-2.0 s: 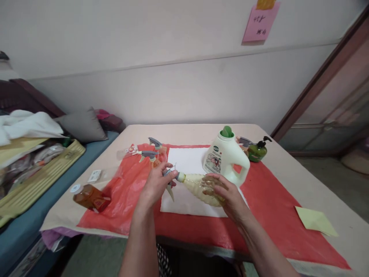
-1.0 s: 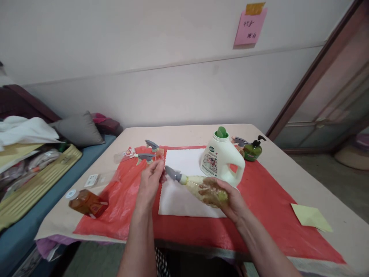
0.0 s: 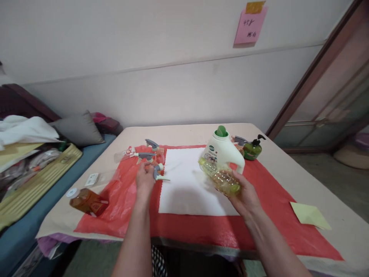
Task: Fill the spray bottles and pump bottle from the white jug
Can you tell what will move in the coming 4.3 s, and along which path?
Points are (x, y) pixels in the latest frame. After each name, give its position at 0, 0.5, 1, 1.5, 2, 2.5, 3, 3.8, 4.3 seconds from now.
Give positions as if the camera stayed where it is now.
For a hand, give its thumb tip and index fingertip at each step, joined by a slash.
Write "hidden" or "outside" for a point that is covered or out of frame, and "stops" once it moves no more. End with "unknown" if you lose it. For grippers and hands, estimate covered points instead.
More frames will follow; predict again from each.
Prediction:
white detergent jug with green spout: (221, 155) (221, 155) (221, 155) (221, 155) (238, 170) (251, 174) (252, 174) (249, 173) (248, 172)
clear yellow spray bottle body: (220, 176) (205, 182) (187, 171) (190, 173) (186, 177) (183, 178) stops
grey trigger spray head: (157, 172) (165, 182) stops
left hand: (154, 165)/(152, 164) (195, 175)/(190, 167) (190, 176)/(182, 164) (192, 176)/(187, 166) (189, 175)/(181, 162) (205, 165)/(205, 168) (200, 164)/(205, 166) (197, 164)/(203, 165) (196, 164)/(203, 165)
right hand: (230, 169)/(224, 171) (215, 173)/(208, 176) (225, 168)/(232, 163) (221, 156)/(225, 153) (221, 168)/(231, 166) (220, 175)/(237, 156) (218, 176)/(232, 156) (216, 173)/(224, 155) (215, 173)/(222, 155)

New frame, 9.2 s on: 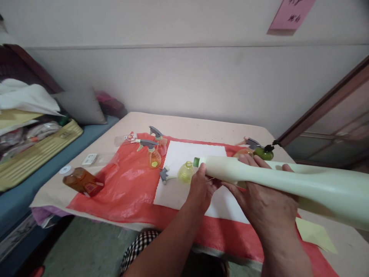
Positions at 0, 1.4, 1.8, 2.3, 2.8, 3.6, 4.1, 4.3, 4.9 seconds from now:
white detergent jug with green spout: (284, 185) (284, 185) (283, 185) (284, 185) (284, 184) (243, 173) (240, 164) stops
grey trigger spray head: (163, 175) (163, 175) (163, 175) (163, 175) (163, 175) (163, 175) (165, 172) (166, 170) (168, 168)
left hand: (204, 162)/(213, 162) (203, 162)/(213, 162) (203, 161)/(213, 162) (204, 161)/(213, 162) (203, 161)/(213, 162) (203, 160)/(203, 164) (181, 161)/(179, 159) (178, 169)/(178, 159) (166, 170)/(170, 167)
right hand: (228, 175)/(239, 153) (228, 176)/(239, 153) (227, 175)/(238, 154) (228, 175)/(239, 154) (227, 175)/(238, 155) (236, 168)/(243, 172) unknown

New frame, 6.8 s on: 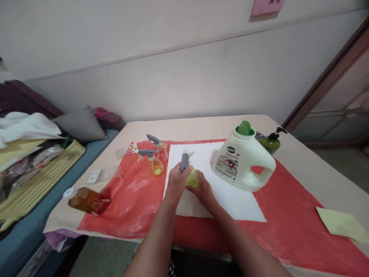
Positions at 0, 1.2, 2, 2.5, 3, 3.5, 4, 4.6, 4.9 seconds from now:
clear yellow spray bottle body: (192, 178) (197, 186) (191, 181) (194, 180) (191, 181) (191, 179) (190, 181) (194, 183) (202, 184)
grey trigger spray head: (185, 161) (170, 155) (162, 155) (163, 154) (164, 155) (163, 154) (164, 154) (174, 158) (191, 166)
left hand: (191, 166)/(191, 163) (175, 158)/(175, 158) (169, 155)/(170, 155) (168, 155)/(171, 157) (167, 155)/(170, 159) (167, 155)/(171, 158) (167, 155)/(171, 158) (181, 159)/(182, 161) (199, 167)/(196, 166)
right hand: (188, 185)/(194, 170) (209, 172)/(198, 179) (204, 181)/(197, 173) (199, 190)/(201, 173) (202, 181)/(201, 173) (201, 180)/(196, 175) (202, 181)/(196, 175) (190, 194)/(200, 170) (193, 188)/(201, 170)

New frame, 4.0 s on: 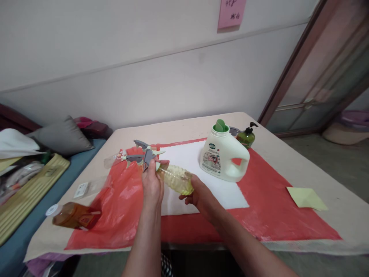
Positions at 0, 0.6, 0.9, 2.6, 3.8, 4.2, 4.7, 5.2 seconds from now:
clear yellow spray bottle body: (176, 179) (179, 181) (186, 181) (258, 149) stops
grey trigger spray head: (148, 157) (158, 160) (173, 165) (265, 131) stops
clear yellow spray bottle body: (147, 170) (147, 170) (147, 170) (147, 170) (144, 172) (189, 191) (195, 182) (190, 185)
grey trigger spray head: (134, 159) (134, 159) (134, 159) (134, 159) (132, 165) (158, 166) (171, 157) (149, 164)
left hand: (153, 158)/(157, 160) (166, 160)/(168, 162) (183, 165)/(181, 165) (193, 164)/(191, 165) (135, 163)/(134, 165) (155, 161)/(153, 163) (146, 158)/(150, 156) (152, 160)/(148, 161)
right hand: (187, 178)/(183, 173) (179, 192)/(186, 169) (181, 186)/(187, 168) (255, 149)/(269, 139) (192, 181)/(191, 182) (198, 176)/(184, 178) (203, 173)/(193, 173) (195, 196)/(192, 174)

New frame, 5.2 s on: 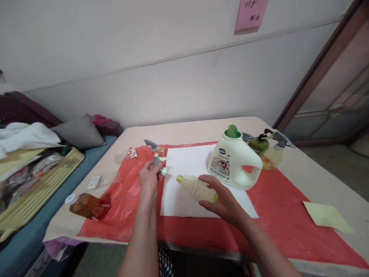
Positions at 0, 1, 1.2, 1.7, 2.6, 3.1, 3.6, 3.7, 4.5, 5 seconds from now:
white detergent jug with green spout: (233, 160) (233, 160) (233, 160) (232, 158) (255, 176) (264, 180) (267, 175) stops
clear yellow spray bottle body: (198, 189) (198, 181) (189, 176) (189, 175) (186, 179) stops
grey trigger spray head: (158, 164) (162, 182) stops
left hand: (161, 161)/(157, 161) (187, 173)/(180, 168) (194, 173)/(182, 164) (194, 180)/(184, 167) (204, 167)/(206, 167) (202, 166)/(211, 166) (200, 164)/(211, 164) stops
right hand: (202, 200)/(200, 178) (199, 187)/(200, 174) (214, 174)/(213, 172) (231, 163)/(237, 159) (222, 182)/(236, 166) (223, 182)/(232, 167) (222, 180)/(229, 163) (222, 180)/(229, 163) (220, 179)/(226, 162) (219, 178)/(227, 161)

